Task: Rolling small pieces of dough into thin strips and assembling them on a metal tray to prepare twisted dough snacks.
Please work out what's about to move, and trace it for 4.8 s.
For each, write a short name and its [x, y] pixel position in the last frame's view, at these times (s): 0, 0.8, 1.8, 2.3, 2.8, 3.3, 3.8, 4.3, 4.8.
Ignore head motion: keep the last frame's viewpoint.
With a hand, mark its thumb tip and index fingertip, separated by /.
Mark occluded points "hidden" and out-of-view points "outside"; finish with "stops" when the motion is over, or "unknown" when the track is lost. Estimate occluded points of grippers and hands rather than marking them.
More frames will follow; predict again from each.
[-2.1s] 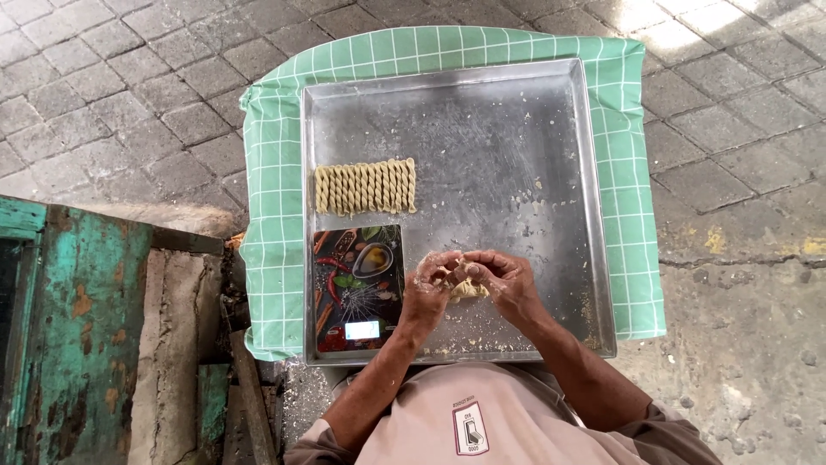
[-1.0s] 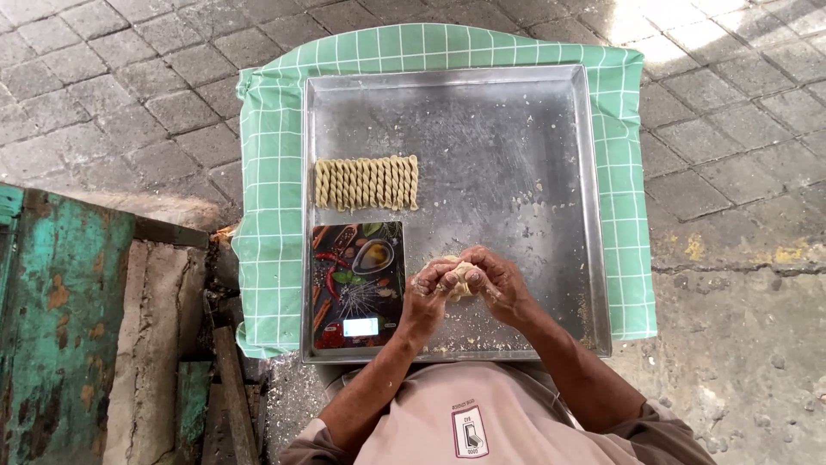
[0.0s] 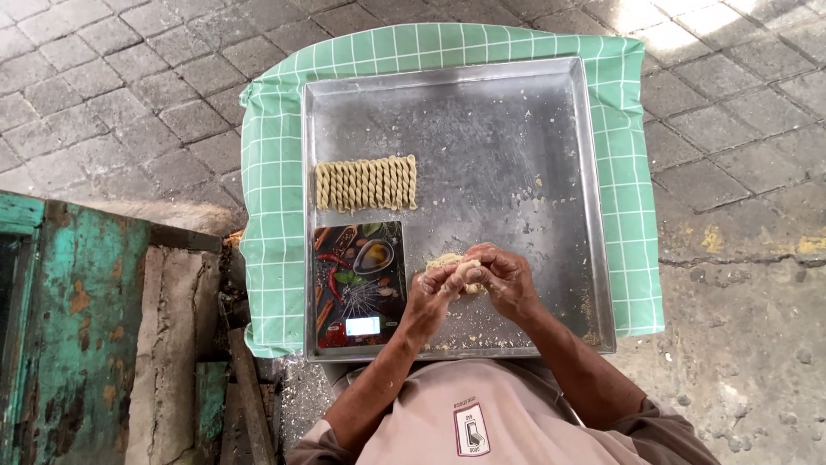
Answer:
left hand: [464, 273]/[473, 270] [455, 264]/[457, 261] [423, 255]/[451, 219] [397, 260]/[420, 207] [374, 281]/[398, 216] [351, 275]/[369, 201] [397, 280]/[430, 202] [354, 270]/[379, 197] [398, 335]/[431, 219]
right hand: [466, 270]/[463, 261] [470, 264]/[464, 259] [438, 263]/[469, 213] [428, 352]/[439, 237] [422, 304]/[428, 231] [408, 346]/[423, 247] [408, 292]/[446, 214] [427, 367]/[434, 269] [429, 303]/[455, 195]

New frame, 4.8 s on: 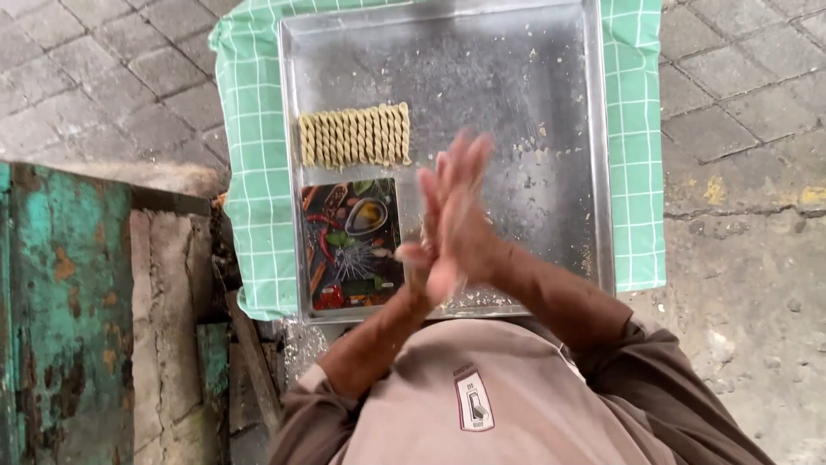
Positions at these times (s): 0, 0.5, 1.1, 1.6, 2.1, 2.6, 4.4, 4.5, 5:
left hand: [396, 305]/[429, 177] [336, 251]/[360, 164] [380, 241]/[390, 156] [379, 252]/[393, 152] [389, 233]/[411, 160] [380, 219]/[396, 152] [392, 252]/[421, 170] [364, 249]/[389, 160] [388, 319]/[407, 194]
right hand: [428, 269]/[454, 150] [417, 288]/[422, 174] [431, 265]/[455, 169] [395, 291]/[431, 173] [437, 248]/[475, 139] [437, 290]/[425, 186] [451, 258]/[457, 170] [440, 268]/[448, 179] [425, 298]/[440, 200]

